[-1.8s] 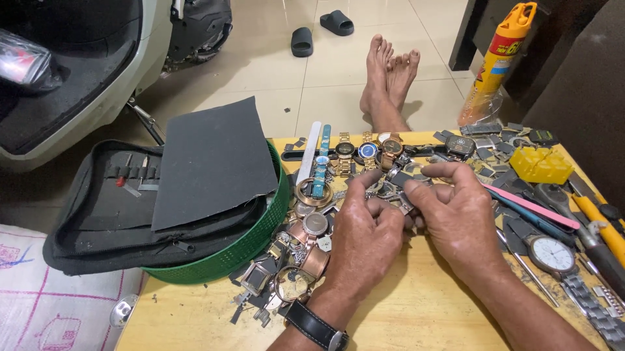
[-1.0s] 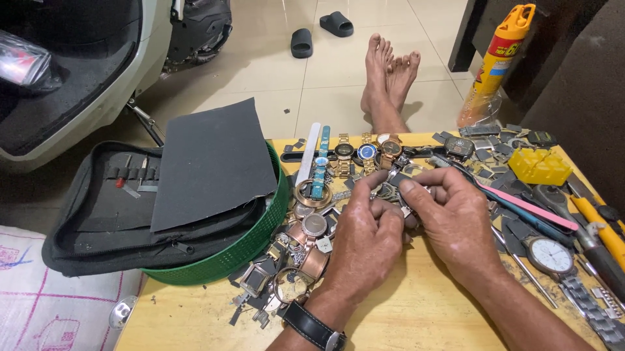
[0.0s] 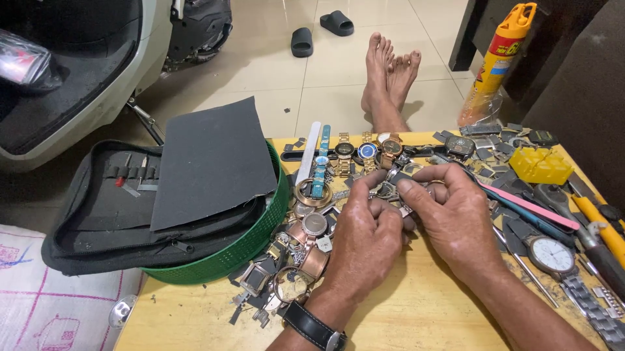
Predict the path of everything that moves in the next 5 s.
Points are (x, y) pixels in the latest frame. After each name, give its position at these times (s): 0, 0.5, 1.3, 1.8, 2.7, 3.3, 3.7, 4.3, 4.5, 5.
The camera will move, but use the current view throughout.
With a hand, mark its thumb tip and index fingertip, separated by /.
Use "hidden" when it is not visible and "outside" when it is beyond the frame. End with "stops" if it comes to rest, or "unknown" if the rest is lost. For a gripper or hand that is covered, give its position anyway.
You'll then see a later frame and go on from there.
left hand: (389, 215)/(382, 172) (401, 210)/(383, 169) (388, 212)/(379, 173) (390, 213)/(378, 169) (386, 210)/(373, 170) (389, 213)/(377, 171) (390, 215)/(378, 172) (381, 211)/(365, 172) (381, 211)/(367, 173) (395, 216)/(376, 170)
right hand: (406, 191)/(415, 179) (406, 189)/(407, 183) (403, 200)/(412, 170) (409, 195)/(420, 170) (410, 192)/(416, 160) (403, 201)/(413, 172) stops

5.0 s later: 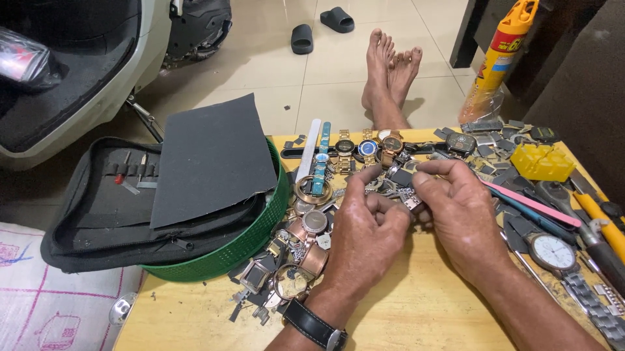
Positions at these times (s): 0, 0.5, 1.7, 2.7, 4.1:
silver metal watch bracelet: (410, 201) (402, 201) (390, 188) (396, 203) (403, 211)
small dark sandpaper piece: (401, 177) (399, 177) (401, 177) (398, 177) (405, 192)
left hand: (397, 213)/(377, 167) (402, 212)/(401, 196) (388, 196)/(377, 175) (389, 214)/(384, 167) (393, 219)/(396, 202)
right hand: (419, 184)/(419, 169) (413, 190)/(409, 179) (408, 200)/(405, 185) (407, 197)/(405, 180) (411, 200)/(409, 181)

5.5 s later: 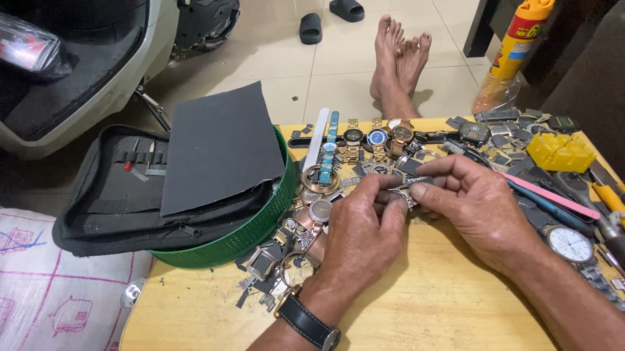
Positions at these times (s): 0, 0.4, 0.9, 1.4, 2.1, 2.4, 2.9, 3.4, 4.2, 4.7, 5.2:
silver metal watch bracelet: (407, 199) (406, 196) (413, 197) (406, 194) (405, 194) (414, 198) (394, 178) (397, 182) (401, 187) stops
small dark sandpaper piece: (417, 180) (418, 182) (413, 168) (416, 180) (416, 178) (411, 168) (404, 159) (395, 164) (394, 164) (397, 165) (400, 172)
left hand: (399, 206)/(400, 185) (399, 205)/(399, 187) (401, 205)/(403, 189) (402, 203)/(402, 190) (401, 205)/(400, 188) (407, 209)/(406, 194) (399, 192)/(401, 191) (396, 194)/(396, 194) (402, 199)/(403, 198) stops
right hand: (422, 196)/(419, 173) (424, 198)/(421, 169) (426, 189)/(425, 173) (423, 197)/(419, 169) (422, 193)/(420, 170) (423, 189)/(423, 172) (402, 170)/(404, 144) (394, 174)/(394, 153) (400, 170)/(399, 156) (402, 173)/(400, 155) (409, 175)/(400, 159)

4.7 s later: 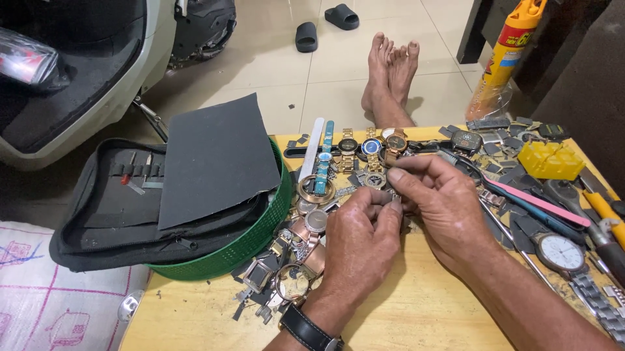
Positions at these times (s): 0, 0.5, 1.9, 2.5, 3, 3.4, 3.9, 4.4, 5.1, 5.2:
small dark sandpaper piece: (390, 174) (393, 180) (393, 180) (395, 182) (405, 177) (395, 181) (392, 183) (396, 177) (403, 173) (405, 174)
left hand: (395, 209)/(394, 209) (391, 207)/(392, 205) (389, 203)/(391, 200) (390, 204)/(393, 203) (385, 201)/(385, 197) (385, 201)/(385, 195) (387, 202)/(389, 197) (386, 203)/(391, 199) (387, 205)/(393, 205) (388, 204)/(393, 204)
right hand: (394, 181)/(392, 163) (401, 183)/(393, 167) (403, 182)/(404, 172) (401, 183)/(394, 166) (417, 175)/(415, 163) (403, 185)/(397, 167) (398, 185)/(402, 178) (399, 186)/(397, 164) (402, 185)/(404, 161) (408, 178)/(406, 162)

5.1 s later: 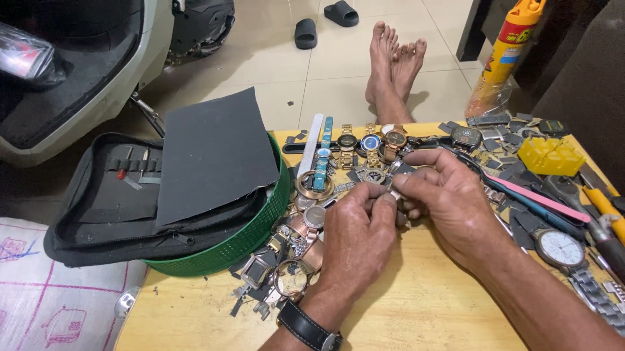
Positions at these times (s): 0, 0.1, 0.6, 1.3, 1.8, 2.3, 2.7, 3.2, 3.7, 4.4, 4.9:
small dark sandpaper piece: (403, 171) (405, 171) (402, 174) (393, 179) (394, 179) (405, 171) (402, 172) (405, 171) (398, 179) (406, 171) (400, 174)

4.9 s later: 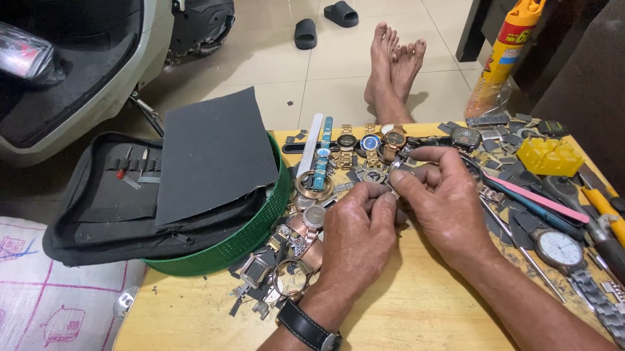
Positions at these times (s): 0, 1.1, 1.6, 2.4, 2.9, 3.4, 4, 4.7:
left hand: (392, 202)/(395, 201) (387, 199)/(391, 196) (391, 203)/(394, 199) (388, 199)/(391, 195) (385, 199)/(388, 191) (387, 199)/(390, 193) (383, 195)/(386, 190) (384, 198)/(389, 194)
right hand: (398, 180)/(412, 154) (405, 178)/(419, 146) (414, 170)/(421, 157) (401, 183)/(414, 151) (403, 182)/(407, 158) (407, 175)/(410, 160) (396, 184)/(394, 172) (397, 182)/(401, 164)

